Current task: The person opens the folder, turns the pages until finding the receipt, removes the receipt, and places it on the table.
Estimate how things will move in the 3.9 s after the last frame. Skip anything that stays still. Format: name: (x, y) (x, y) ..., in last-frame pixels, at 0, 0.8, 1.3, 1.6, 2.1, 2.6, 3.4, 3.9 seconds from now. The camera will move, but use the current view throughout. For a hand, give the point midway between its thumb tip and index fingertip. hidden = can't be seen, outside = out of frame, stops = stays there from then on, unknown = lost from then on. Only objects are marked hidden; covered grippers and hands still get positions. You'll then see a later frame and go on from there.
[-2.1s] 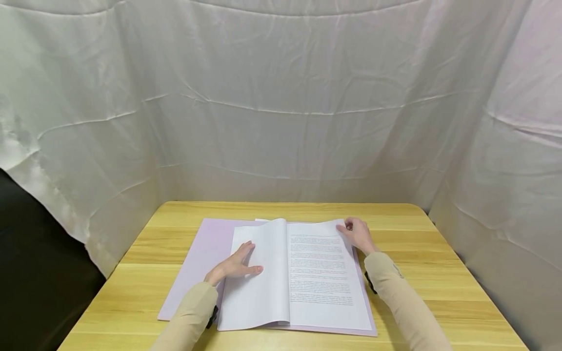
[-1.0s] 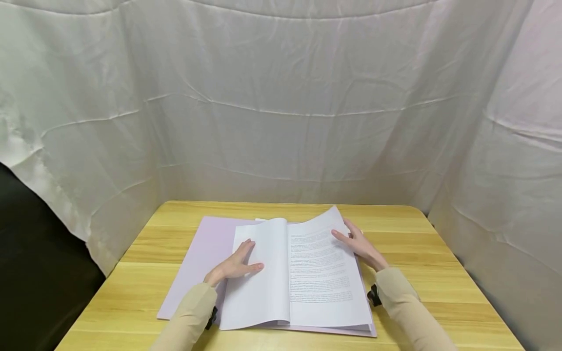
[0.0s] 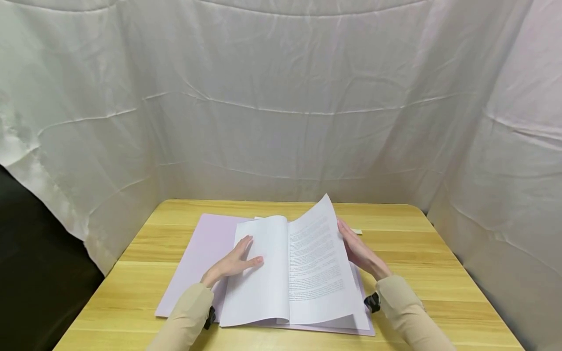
white printed page: (320, 265) (309, 264) (300, 264) (299, 264) (293, 260) (290, 259) (284, 259) (278, 260)
right hand: (335, 219) (326, 218) (321, 219) (318, 220) (315, 221) (313, 223) (313, 225) (317, 229)

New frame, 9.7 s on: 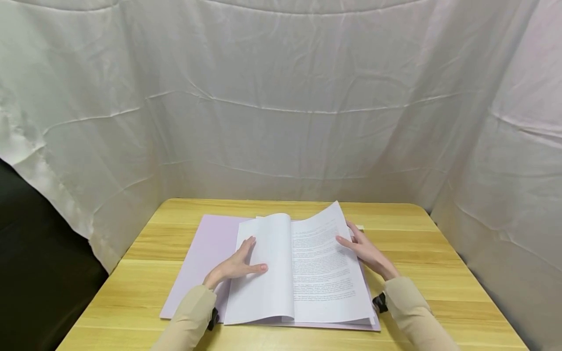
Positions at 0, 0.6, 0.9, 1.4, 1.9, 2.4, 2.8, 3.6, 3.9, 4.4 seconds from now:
white printed page: (328, 266) (322, 264) (317, 264) (308, 264) (306, 263) (302, 260) (299, 260) (292, 261) (283, 262) (269, 265)
right hand: (339, 228) (340, 224) (334, 224) (324, 227) (318, 229) (315, 230) (313, 231) (314, 231) (319, 230) (329, 228)

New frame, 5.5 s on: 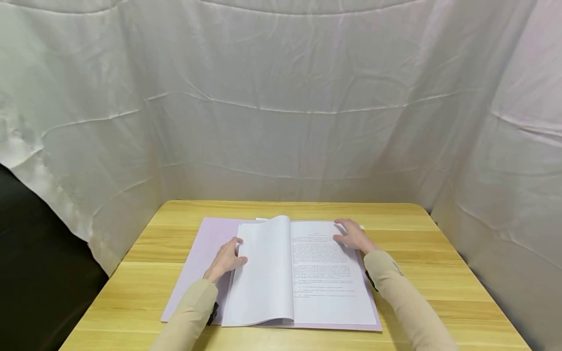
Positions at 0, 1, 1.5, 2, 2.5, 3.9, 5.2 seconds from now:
left hand: (245, 250) (259, 252) unknown

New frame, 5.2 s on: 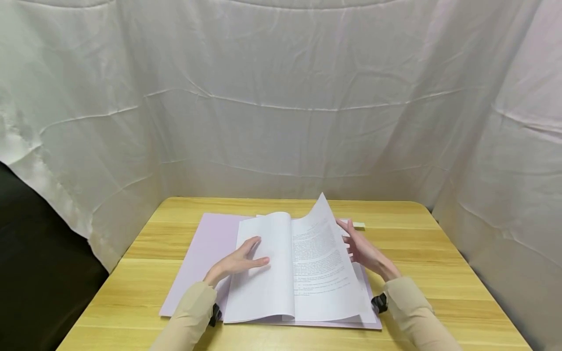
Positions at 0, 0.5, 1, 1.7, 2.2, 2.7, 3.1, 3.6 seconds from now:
white printed page: (323, 263) (317, 265) (312, 264) (308, 259) (304, 258) (302, 259) (297, 261) (278, 263)
left hand: (265, 248) (272, 243) (280, 240) (288, 234) (288, 233) (286, 236) (279, 235) (261, 242)
right hand: (342, 220) (328, 226) (320, 229) (311, 233) (309, 235) (308, 237) (312, 234) (332, 235)

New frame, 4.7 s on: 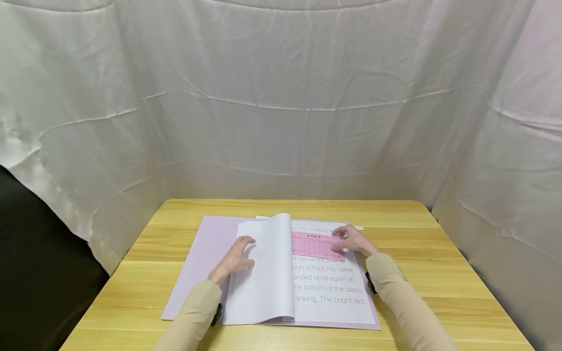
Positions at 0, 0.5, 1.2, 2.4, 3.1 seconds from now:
pink receipt slip: (317, 246) (317, 246) (317, 244) (325, 237) (351, 239)
right hand: (333, 242) (333, 244) (335, 242) (343, 230) (369, 233)

